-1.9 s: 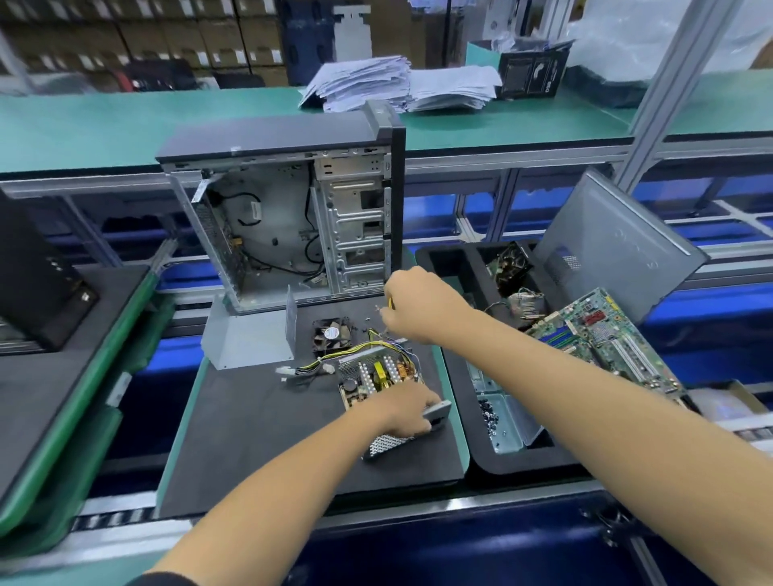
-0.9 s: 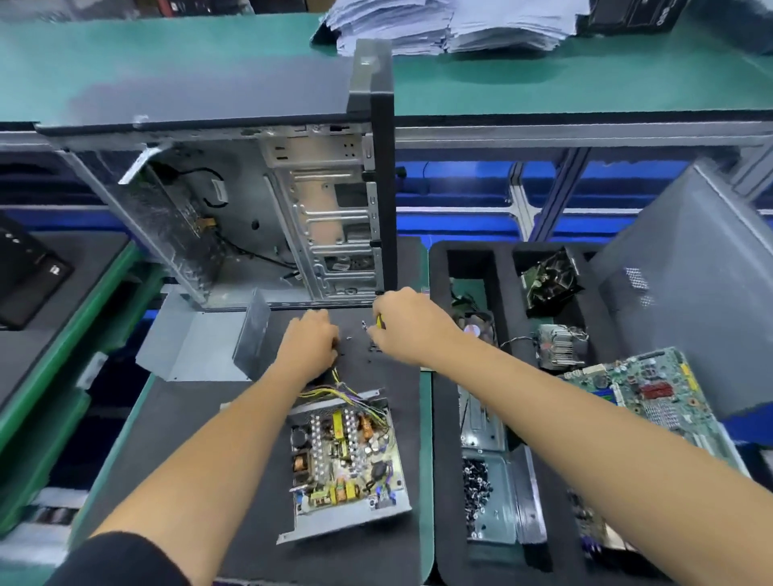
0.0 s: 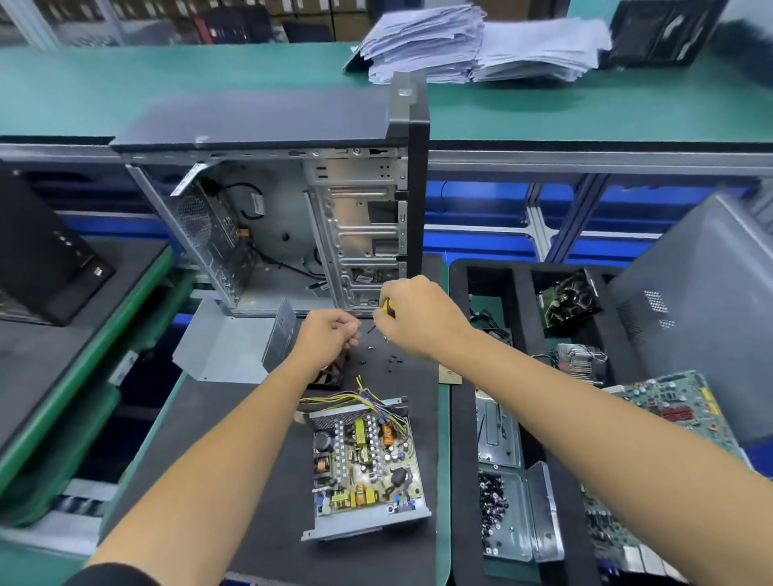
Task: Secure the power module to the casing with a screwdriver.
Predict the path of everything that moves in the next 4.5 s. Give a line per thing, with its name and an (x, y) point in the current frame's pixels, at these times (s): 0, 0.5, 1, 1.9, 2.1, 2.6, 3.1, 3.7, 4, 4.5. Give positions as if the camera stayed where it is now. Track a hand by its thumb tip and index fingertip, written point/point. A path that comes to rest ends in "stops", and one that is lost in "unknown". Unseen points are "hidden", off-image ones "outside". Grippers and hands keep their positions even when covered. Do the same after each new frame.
open metal power supply module: (365, 469) (365, 469) (365, 469) (371, 481) (369, 461) (367, 457) (363, 395) stops
yellow and black screwdriver: (386, 307) (320, 340) (316, 382) (405, 403) (408, 415) (412, 412) (403, 389) (386, 375) (384, 378) hidden
left hand: (350, 325)/(359, 329) (311, 352)/(316, 357) (308, 377)/(316, 386) (374, 548)/(377, 513) (373, 557)/(387, 505) (366, 513)/(356, 507) (356, 401)/(373, 404) (358, 393)/(357, 395) (358, 391)/(361, 395) (356, 389)/(366, 389)
right hand: (379, 303)/(388, 309) (316, 324)/(330, 340) (319, 365)/(333, 385) (406, 395)/(421, 401) (408, 409)/(418, 421) (410, 402)/(418, 413) (401, 372)/(412, 386) (380, 369)/(392, 376) (374, 377)/(390, 382) (382, 389)/(375, 372)

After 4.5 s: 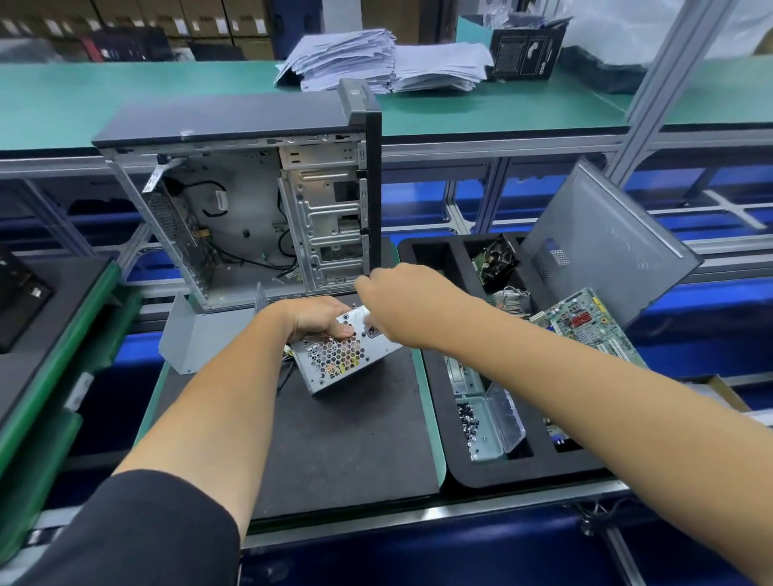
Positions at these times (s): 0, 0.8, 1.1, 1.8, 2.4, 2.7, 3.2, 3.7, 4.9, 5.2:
open metal power supply module: (343, 350) (342, 356) (340, 357) (340, 356) (336, 353) (342, 350) (341, 352) (344, 351) (346, 351) (364, 382)
yellow and black screwdriver: hidden hidden hidden hidden hidden hidden hidden hidden (369, 293) (384, 288)
left hand: (348, 334)/(357, 333) (340, 340)/(348, 340) (340, 337)/(353, 335) (343, 340)/(355, 339) (341, 335)/(352, 334) (349, 335)/(353, 333) (343, 337)/(360, 332) (349, 336)/(358, 334) (351, 335)/(365, 331) (367, 377)/(367, 373)
right hand: (382, 303)/(374, 292) (373, 309)/(367, 298) (379, 312)/(367, 306) (368, 310)/(361, 294) (368, 315)/(358, 292) (374, 294)/(378, 296) (361, 289)/(371, 291) (359, 286)/(378, 289) (351, 301)/(372, 293) (370, 275)/(392, 276)

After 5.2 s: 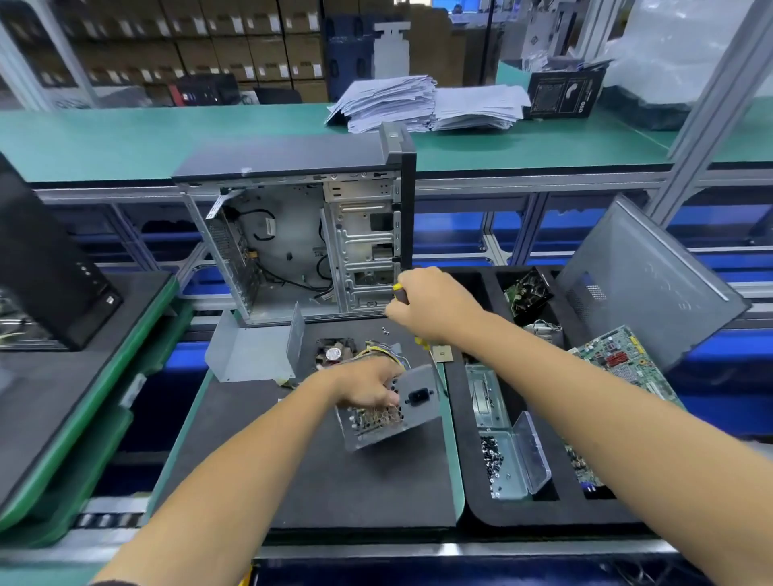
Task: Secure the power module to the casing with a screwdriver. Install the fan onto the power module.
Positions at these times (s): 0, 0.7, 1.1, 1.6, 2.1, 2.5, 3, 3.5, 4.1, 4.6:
open metal power supply module: (386, 405) (383, 425) stops
yellow and black screwdriver: (408, 314) (416, 338) (379, 310) (371, 338) (372, 342) (367, 321) (370, 333) (449, 338) (386, 326) (379, 308)
small black cooling fan: (335, 353) (335, 353) (339, 345) (343, 351) (337, 331) (320, 305) (299, 258) (326, 311) (328, 353) (331, 344)
left hand: (389, 399)/(390, 396) (390, 402)/(379, 407) (333, 339)/(333, 337) (347, 363)/(342, 335) (342, 348)/(337, 316) (334, 301)/(323, 286) (315, 251)/(295, 254) (344, 311)/(319, 293) (345, 355)/(330, 342) (350, 346)/(342, 328)
right hand: (396, 302)/(416, 303) (391, 320)/(402, 325) (384, 314)/(387, 319) (368, 348)/(381, 353) (376, 349)/(385, 357) (359, 333)/(370, 335) (370, 356)/(383, 346) (426, 332)/(430, 336) (382, 338)/(397, 341) (369, 319)/(376, 320)

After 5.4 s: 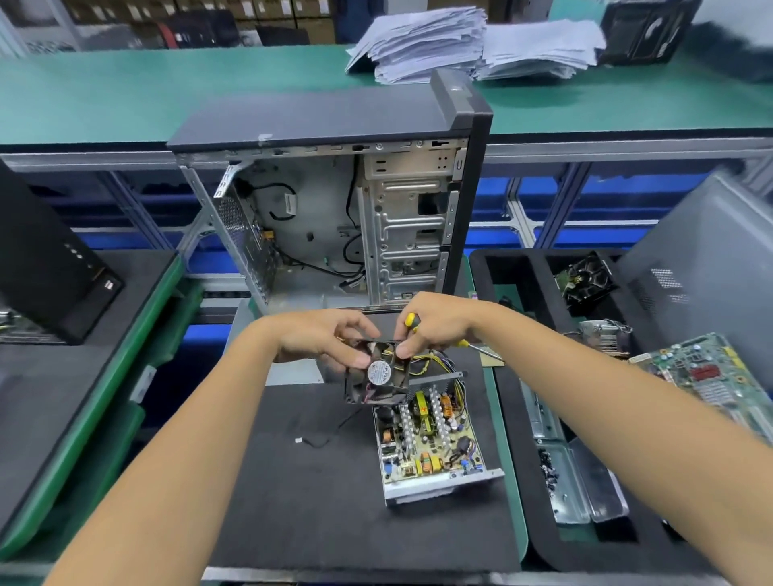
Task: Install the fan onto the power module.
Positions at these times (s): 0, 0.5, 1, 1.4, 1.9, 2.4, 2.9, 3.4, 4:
yellow and black screwdriver: (435, 330) (464, 349) (442, 390) (475, 423) (472, 425) (476, 428) (473, 432) (471, 437) (466, 429)
small black cooling fan: (378, 373) (392, 353) (424, 436) (431, 463) (428, 469) (434, 469) (432, 470) (429, 474) (440, 481)
left hand: (367, 365)/(377, 341) (384, 375)/(392, 343) (413, 424)/(414, 421) (416, 477)/(409, 447) (413, 492)/(418, 455) (420, 489)/(419, 460) (413, 484)/(418, 459) (414, 476)/(413, 466) (436, 527)/(404, 478)
right hand: (394, 353)/(398, 349) (409, 371)/(408, 345) (443, 441)/(440, 408) (474, 448)/(464, 445) (475, 458)/(474, 442) (481, 458)/(484, 448) (486, 451)/(479, 456) (495, 459)/(492, 460) (475, 466)/(473, 439)

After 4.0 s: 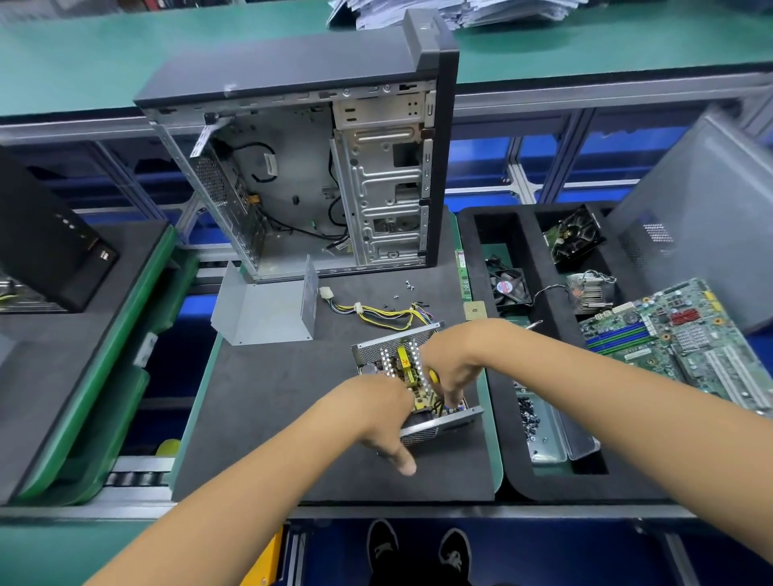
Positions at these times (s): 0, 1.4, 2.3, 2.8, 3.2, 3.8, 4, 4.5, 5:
open metal power supply module: (414, 384) (410, 364) (407, 358) (408, 353) (406, 354) (406, 352) (408, 352) (406, 358) (408, 352)
yellow and black screwdriver: (442, 373) (427, 252) (420, 292) (351, 279) (351, 309) (350, 302) (346, 274) (357, 311) (350, 233)
small black cooling fan: (417, 420) (387, 364) (386, 358) (386, 350) stops
left hand: (411, 459)/(383, 419) (360, 346)/(380, 347) (365, 341)/(383, 329) (359, 335)/(362, 329) (354, 332)/(349, 337) (355, 327)/(355, 331) (357, 329)/(359, 333) (351, 329)/(353, 339) (355, 328)/(361, 328)
right hand: (449, 405)/(449, 383) (426, 267)/(430, 269) (426, 300)/(431, 298) (348, 301)/(359, 301) (353, 328)/(365, 321) (351, 325)/(357, 314) (341, 288)/(345, 291) (356, 326)/(357, 322) (329, 239)/(346, 250)

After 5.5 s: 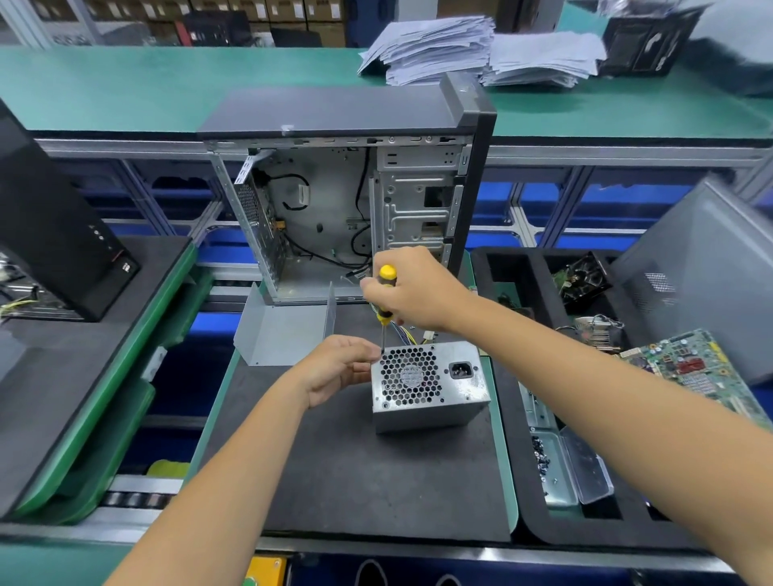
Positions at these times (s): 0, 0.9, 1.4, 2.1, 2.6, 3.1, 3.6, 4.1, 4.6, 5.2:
yellow and black screwdriver: (385, 302) (390, 304) (392, 299) (387, 307) (388, 298) (383, 305) (373, 306) (380, 331) (377, 324) (377, 320)
left hand: (380, 353)/(390, 357) (381, 353)/(390, 356) (384, 352)/(388, 351) (390, 365)/(399, 344) (385, 366)/(390, 350) (383, 358)/(388, 359) stops
right hand: (366, 277)/(394, 288) (369, 281)/(396, 294) (371, 277)/(398, 286) (363, 289)/(390, 296) (368, 275)/(392, 285) (361, 285)/(383, 295) (360, 312)/(366, 306) (362, 309)/(367, 295) (367, 312)/(363, 301) (375, 294)/(383, 293)

